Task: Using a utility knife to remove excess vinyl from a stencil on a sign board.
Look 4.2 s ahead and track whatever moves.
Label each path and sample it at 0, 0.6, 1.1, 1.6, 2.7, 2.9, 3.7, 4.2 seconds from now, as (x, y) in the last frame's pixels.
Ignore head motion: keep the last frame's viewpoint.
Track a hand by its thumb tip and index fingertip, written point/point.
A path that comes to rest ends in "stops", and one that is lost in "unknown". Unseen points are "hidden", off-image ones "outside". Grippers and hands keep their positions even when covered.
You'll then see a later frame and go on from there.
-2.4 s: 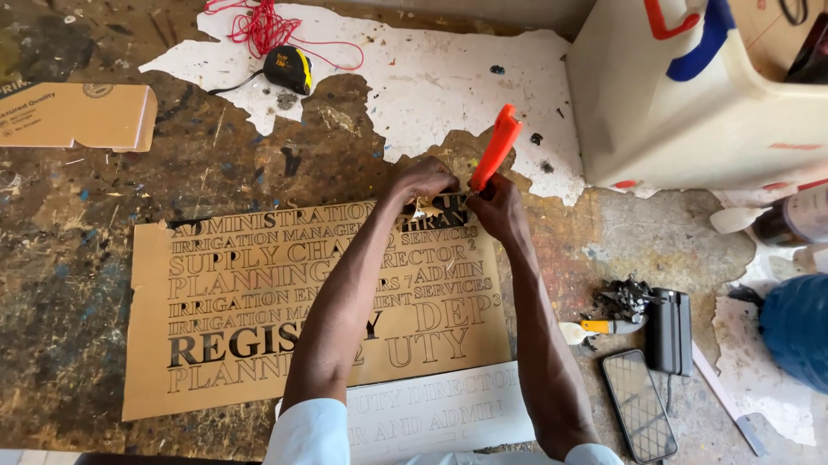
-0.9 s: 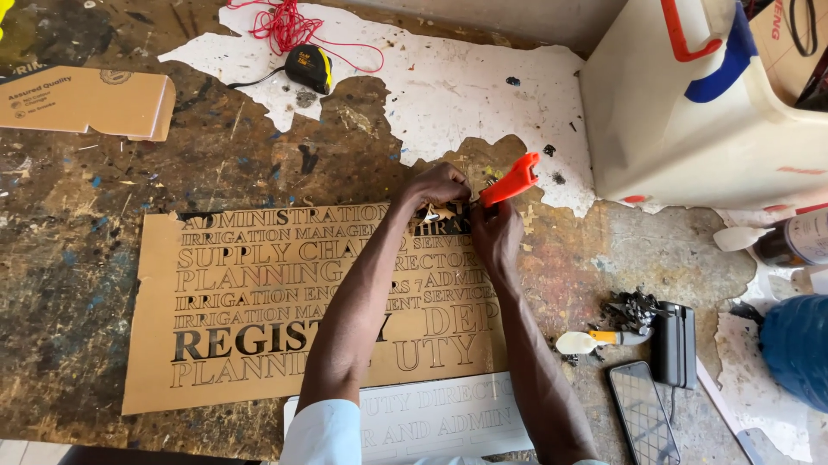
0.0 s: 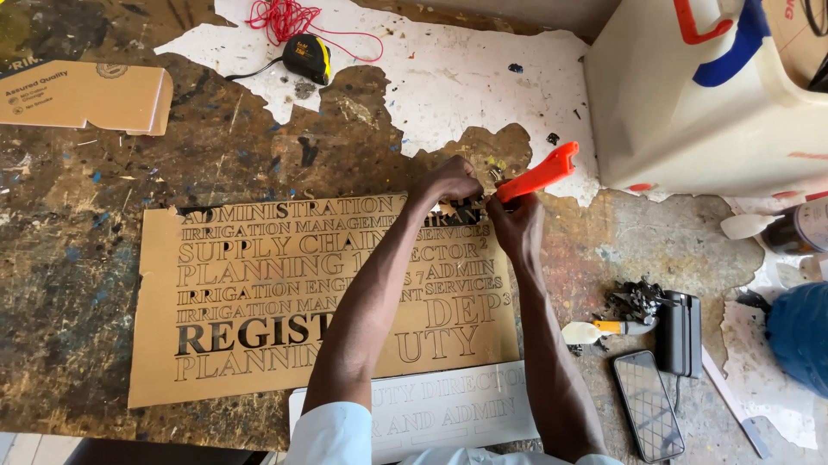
orange utility knife: (537, 174) (514, 162) (510, 155) (563, 184) (571, 180) stops
brown lettered scrap of masking vinyl: (445, 209) (442, 204) (443, 207) (442, 208) (381, 188) (377, 190) (389, 173) (369, 135)
left hand: (478, 190)/(470, 192) (480, 180)/(477, 186) (480, 180)/(486, 183) (484, 191)/(486, 193) (356, 152)/(367, 141) (343, 147)/(355, 141) (376, 166)/(388, 151) (359, 153)/(357, 156)
right hand: (489, 202)/(496, 191) (483, 200)/(487, 196) (484, 199)/(486, 195) (507, 192)/(515, 196) stops

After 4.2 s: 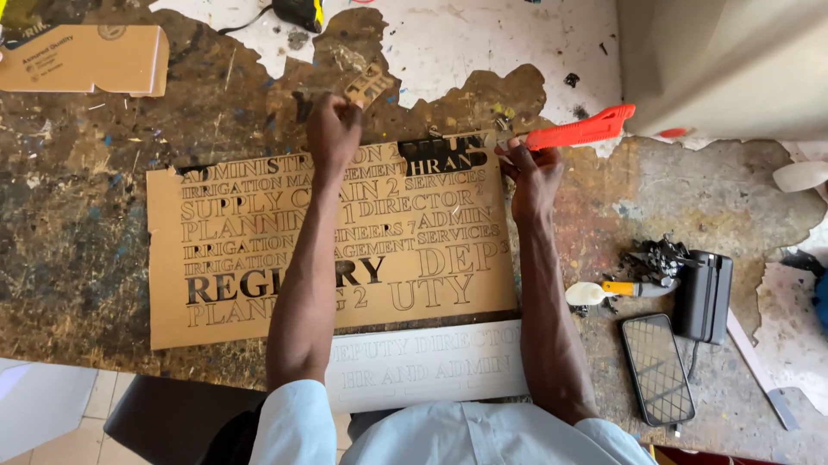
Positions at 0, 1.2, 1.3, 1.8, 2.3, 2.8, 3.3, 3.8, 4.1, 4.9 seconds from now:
orange utility knife: (578, 130) (576, 131) (576, 130) (574, 128) (570, 127) (499, 135) (456, 122) (462, 121) (456, 118) (464, 114)
brown lettered scrap of masking vinyl: (369, 85) (362, 82) (361, 47) (347, 37) stops
left hand: (353, 105)/(351, 108) (343, 115)/(348, 124) (344, 122)/(344, 104) (411, 148)/(398, 135) (416, 164)/(410, 144) (415, 161)/(415, 143) (423, 161)/(418, 147) (423, 159)/(416, 146) (417, 159)/(415, 147) (412, 160)/(413, 147)
right hand: (511, 140)/(514, 144) (507, 138)/(514, 143) (507, 140)/(514, 143) (503, 138)/(510, 140) (502, 140)/(508, 143) (440, 161)/(453, 159) (418, 169)/(420, 168) (419, 163)/(423, 161) (419, 161)/(426, 159) (428, 160)/(432, 157)

